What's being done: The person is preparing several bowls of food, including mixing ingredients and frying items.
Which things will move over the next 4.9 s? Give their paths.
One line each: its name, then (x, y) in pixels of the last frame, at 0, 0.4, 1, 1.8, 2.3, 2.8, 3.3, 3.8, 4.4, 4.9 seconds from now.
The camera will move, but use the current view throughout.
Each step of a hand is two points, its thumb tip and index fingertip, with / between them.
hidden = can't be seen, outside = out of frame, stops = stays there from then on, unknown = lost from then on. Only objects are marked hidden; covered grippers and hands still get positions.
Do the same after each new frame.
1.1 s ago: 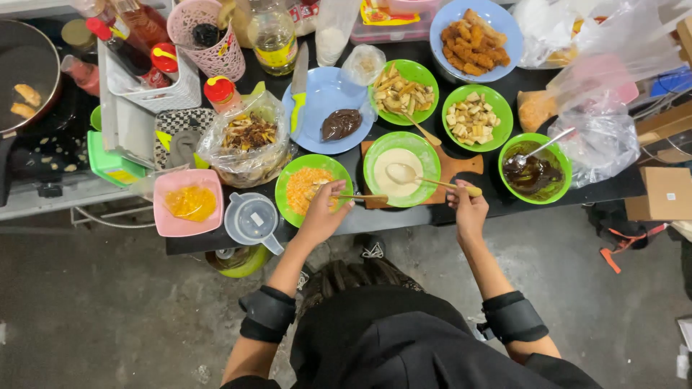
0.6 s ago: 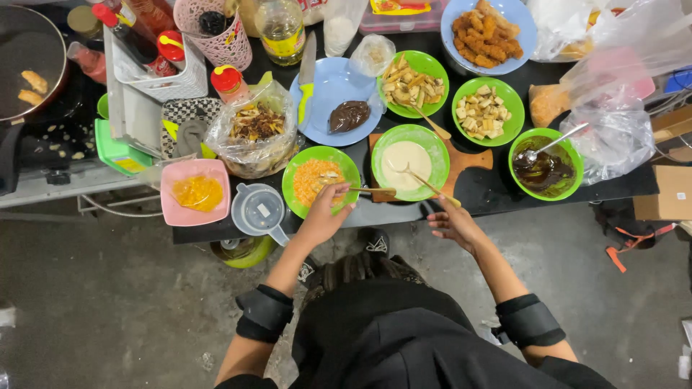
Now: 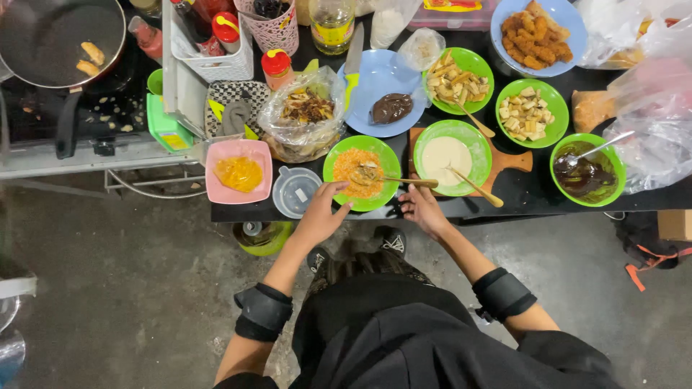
gold fork: (400, 179) (379, 195) (380, 197) (401, 192) (406, 180) (388, 197) (403, 184) (399, 177) stops
left hand: (350, 204)/(346, 184) (316, 204)/(315, 186) (326, 179)/(322, 155) (319, 161)/(320, 151) (316, 161)/(318, 150) (318, 162)/(318, 152) (318, 163)/(318, 151) (318, 163)/(316, 151) (320, 162)/(316, 156) (314, 176)/(312, 160)
right hand: (411, 188)/(407, 183) (375, 206)/(371, 196) (375, 204)/(373, 195) (402, 188)/(398, 184) (402, 179)/(404, 174) (387, 194)/(384, 190) (400, 181)/(399, 177) (392, 179)/(390, 171) stops

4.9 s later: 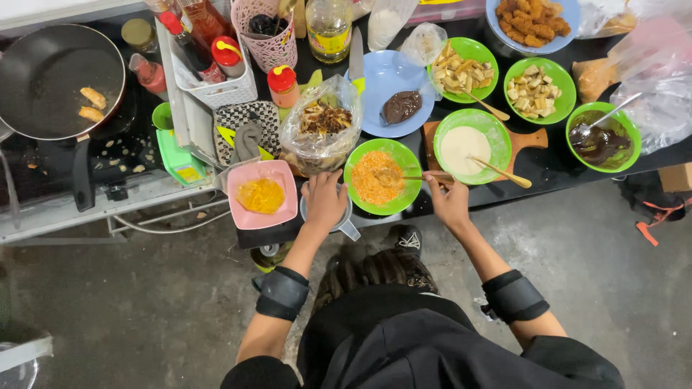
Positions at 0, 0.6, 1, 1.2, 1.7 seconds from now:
left hand: (345, 187)/(339, 171) (342, 198)/(337, 182) (340, 203)/(334, 187) (338, 206)/(332, 192) (341, 221)/(331, 205)
right hand: (429, 176)/(428, 173) (437, 180)/(433, 178) (433, 180)/(429, 179) (430, 179)/(426, 178) (443, 180)/(437, 178)

